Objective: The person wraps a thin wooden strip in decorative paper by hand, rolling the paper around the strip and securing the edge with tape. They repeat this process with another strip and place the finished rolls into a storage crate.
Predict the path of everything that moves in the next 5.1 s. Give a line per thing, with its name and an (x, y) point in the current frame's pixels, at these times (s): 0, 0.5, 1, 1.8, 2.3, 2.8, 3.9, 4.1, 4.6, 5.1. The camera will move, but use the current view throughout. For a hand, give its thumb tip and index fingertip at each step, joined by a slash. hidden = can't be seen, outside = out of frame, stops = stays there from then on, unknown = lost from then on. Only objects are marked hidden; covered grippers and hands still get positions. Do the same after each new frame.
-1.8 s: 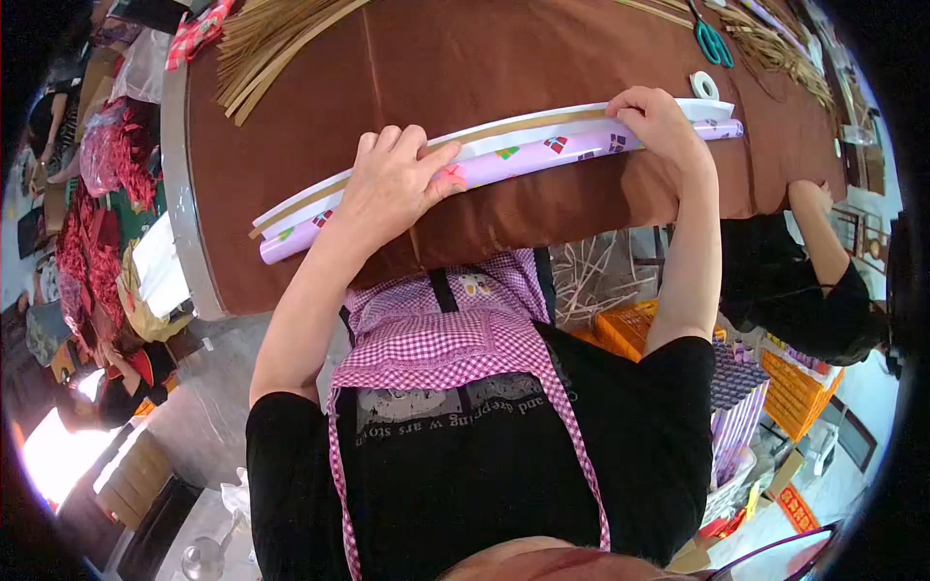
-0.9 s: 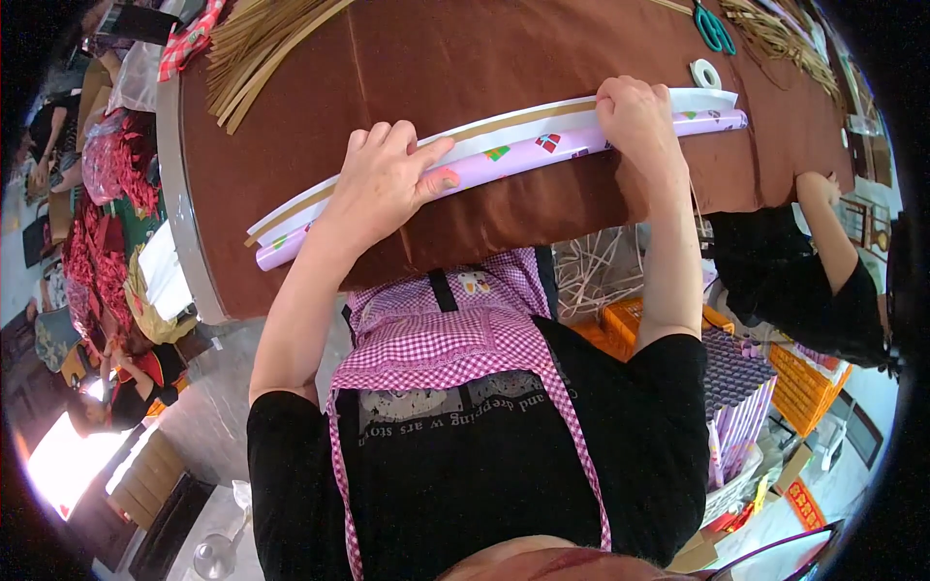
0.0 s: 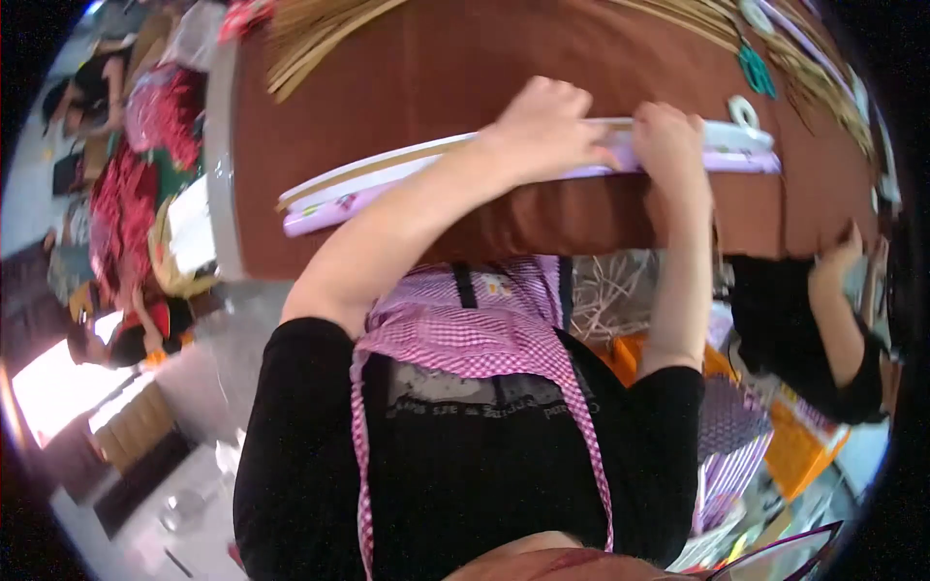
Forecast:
purple patterned paper roll: (541, 154) (508, 156) (452, 163) (485, 166) (482, 166) (489, 168) (516, 167) stops
thin tan wooden strip: (541, 132) (504, 130) (453, 136) (490, 140) (486, 141) (494, 142) (519, 143) stops
left hand: (608, 168)/(599, 133) (491, 181)/(498, 158) (484, 188)/(474, 153) (535, 188)/(532, 142) (538, 194)/(531, 144) (537, 198)/(528, 144) (646, 184)/(653, 148) stops
right hand: (643, 118)/(643, 121) (631, 118)/(629, 122) (567, 129)/(570, 132) (572, 140)/(573, 143) (685, 151)/(676, 148) (686, 151)/(677, 150) (669, 148)/(667, 149) (665, 149)/(665, 149) (727, 154)/(719, 149) (734, 159)/(734, 153)

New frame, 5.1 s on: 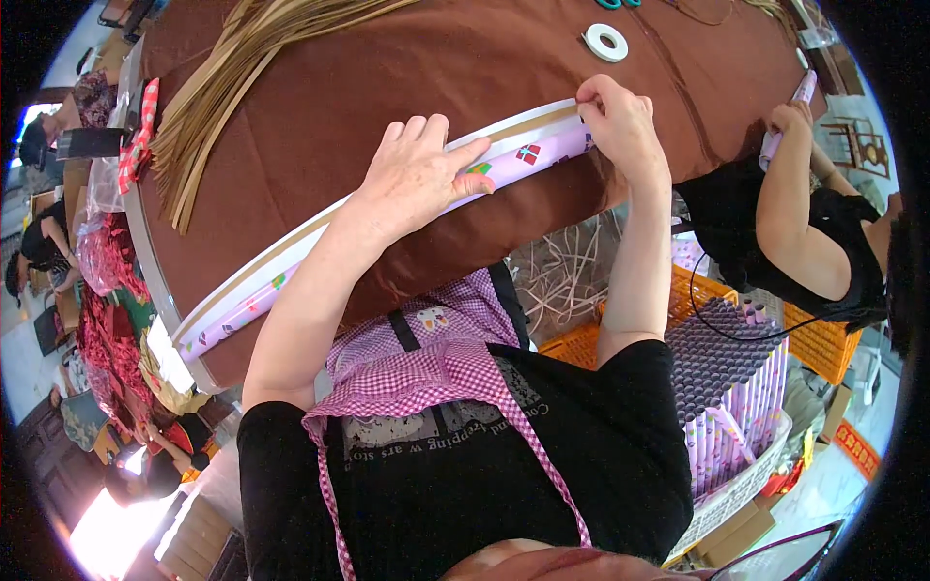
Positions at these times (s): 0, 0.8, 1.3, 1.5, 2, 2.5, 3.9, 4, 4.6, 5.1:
purple patterned paper roll: (363, 228) (366, 227) (365, 226) (368, 226) (383, 222) (380, 218) (351, 214) (348, 217) (378, 190) (374, 192)
thin tan wooden strip: (359, 205) (361, 206) (361, 205) (363, 205) (378, 200) (373, 197) (341, 195) (337, 197) (370, 170) (365, 171)
left hand: (486, 189)/(481, 145) (488, 194)/(484, 146) (491, 192)/(485, 145) (502, 183)/(494, 142) (558, 152)/(557, 117) (569, 148)/(567, 113) (383, 561)/(370, 496) (358, 572)/(346, 511) outside/(261, 574) (280, 545)/(275, 527)
right hand: (586, 102)/(585, 96) (584, 102)/(581, 102) (583, 105)/(583, 99) (580, 105)/(581, 98) (581, 106)/(582, 99) (595, 102)/(600, 90) (590, 136)/(581, 108) (593, 138)/(585, 111) (613, 120)/(602, 95) (611, 121)/(600, 95)

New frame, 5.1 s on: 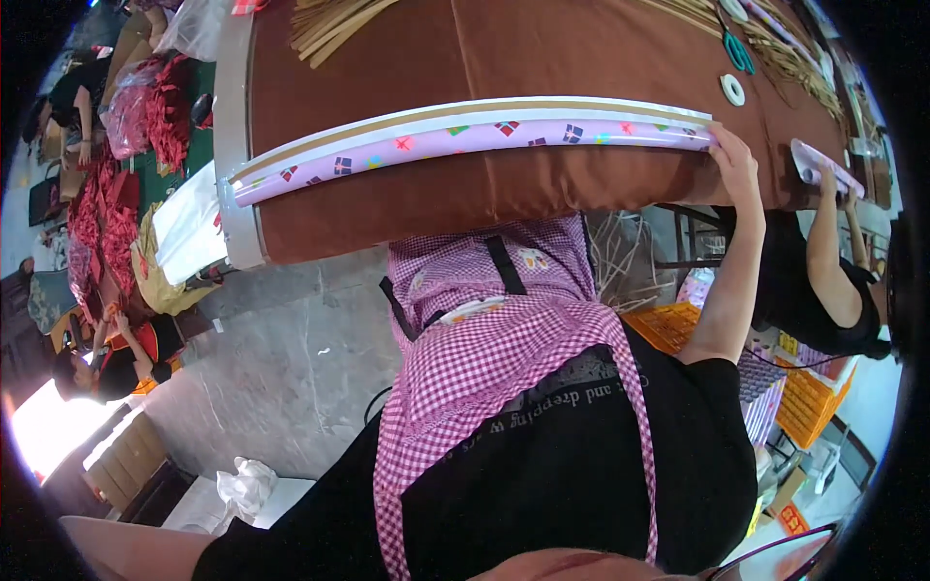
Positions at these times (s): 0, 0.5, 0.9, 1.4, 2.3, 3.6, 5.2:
left hand: (350, 475)/(351, 445) (374, 409)/(376, 377) (383, 367)/(384, 330) (496, 303)/(495, 301) (424, 154)/(418, 138) (420, 152)/(423, 139) (420, 143)/(421, 139)
right hand: (717, 148)/(714, 126) (718, 150)/(716, 128) (718, 145)/(715, 125) (718, 145)/(714, 125) (718, 153)/(714, 131) (560, 102)/(555, 102) (565, 108)/(563, 110)

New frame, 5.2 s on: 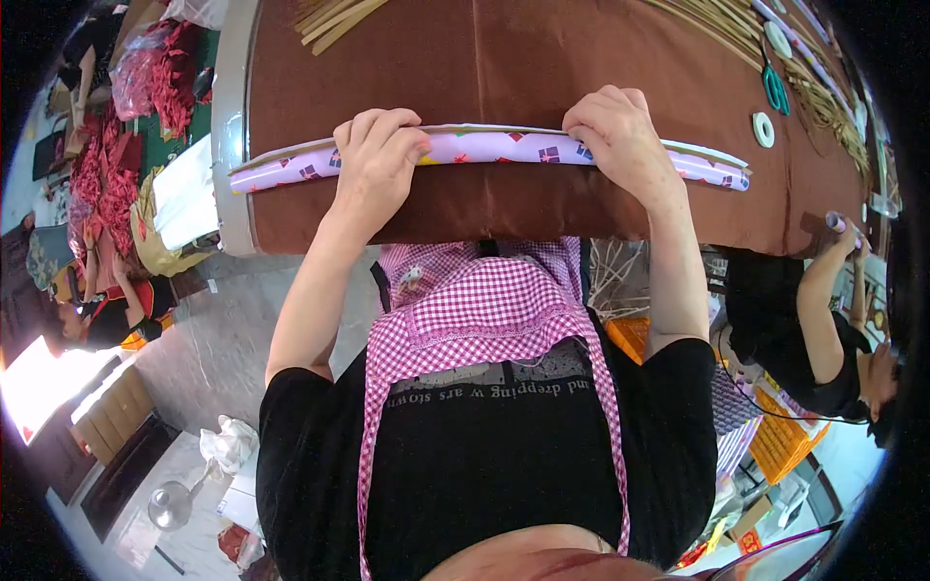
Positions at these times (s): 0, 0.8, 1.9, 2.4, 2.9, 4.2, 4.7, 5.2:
purple patterned paper roll: (497, 145) (506, 148) (547, 151) (564, 156) (550, 157) (550, 159) (542, 159) (538, 155)
left hand: (419, 147)/(420, 144) (420, 154)/(419, 147) (513, 173)/(531, 138) (506, 164)/(531, 147) (504, 169)/(527, 150) (494, 172)/(521, 157) (496, 175)/(523, 157) (510, 178)/(530, 154)
right hand: (579, 125)/(576, 126) (584, 158)/(579, 144) (565, 171)/(565, 161) (584, 172)/(594, 154) (721, 169)/(740, 184) (729, 176)/(743, 179) (736, 179)/(742, 178) (742, 180)/(748, 179)

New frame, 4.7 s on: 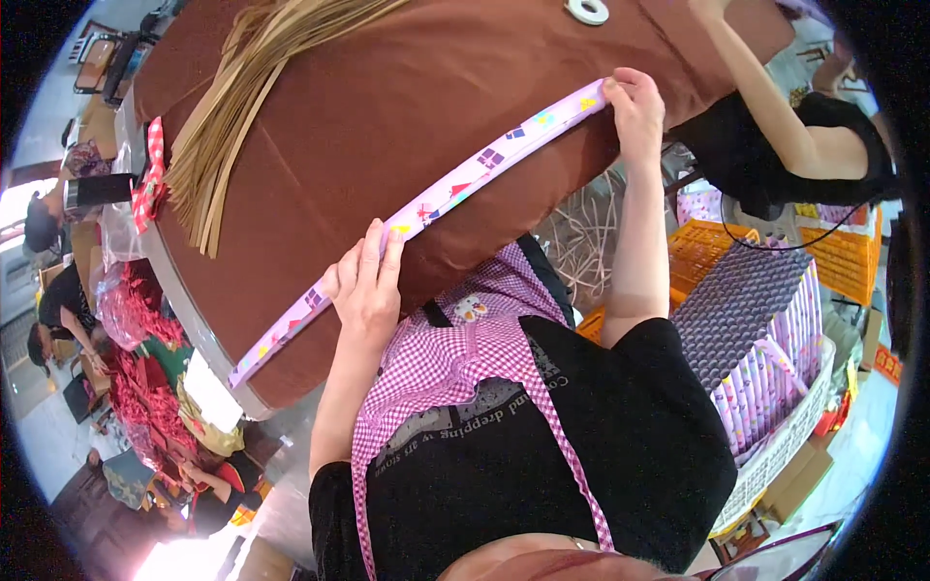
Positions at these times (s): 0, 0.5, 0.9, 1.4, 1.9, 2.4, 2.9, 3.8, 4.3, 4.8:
purple patterned paper roll: (411, 219) (413, 214) (406, 213) (361, 239) (352, 239) (329, 276) (329, 278) (339, 270) (348, 261) (364, 251)
left hand: (384, 261)/(391, 233) (396, 255)/(395, 227) (404, 249)/(398, 221) (426, 234)/(407, 209) (246, 362)/(253, 362) (234, 364)/(252, 369) (239, 365)/(252, 368) (246, 364)/(252, 371) (245, 368)/(250, 368) (241, 376)/(250, 376)
right hand: (608, 79)/(616, 71) (616, 73)/(624, 65) (630, 68)/(637, 57) (446, 195)/(404, 174) (439, 193)/(408, 174) (441, 193)/(413, 173) (443, 195)/(413, 176) (444, 195)/(414, 177) (439, 201)/(409, 184) (431, 212)/(399, 196)

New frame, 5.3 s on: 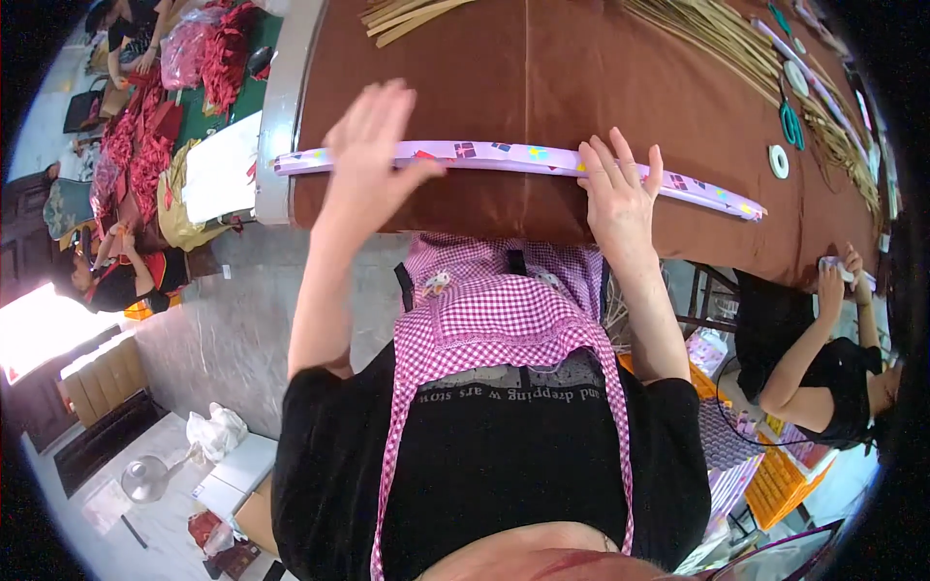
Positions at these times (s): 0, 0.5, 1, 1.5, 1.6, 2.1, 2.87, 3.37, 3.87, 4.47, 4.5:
purple patterned paper roll: (520, 157) (561, 157) (566, 148) (577, 148) (579, 149) (587, 150) (595, 149) (585, 146) stops
left hand: (427, 167)/(399, 100) (531, 181)/(555, 134) (548, 161)/(573, 132) (544, 158)/(573, 132) (543, 157)/(572, 132) (545, 155)/(573, 132) (543, 155)/(568, 131) stops
right hand: (586, 178)/(585, 146) (580, 174)/(577, 143) (582, 167)/(587, 132) (575, 173)/(639, 145) (577, 172)/(645, 149) (617, 139)/(690, 137) (622, 143)/(688, 147) (633, 151)/(700, 159) (661, 133)/(727, 151) (677, 144)/(733, 166) (681, 148)/(735, 170)

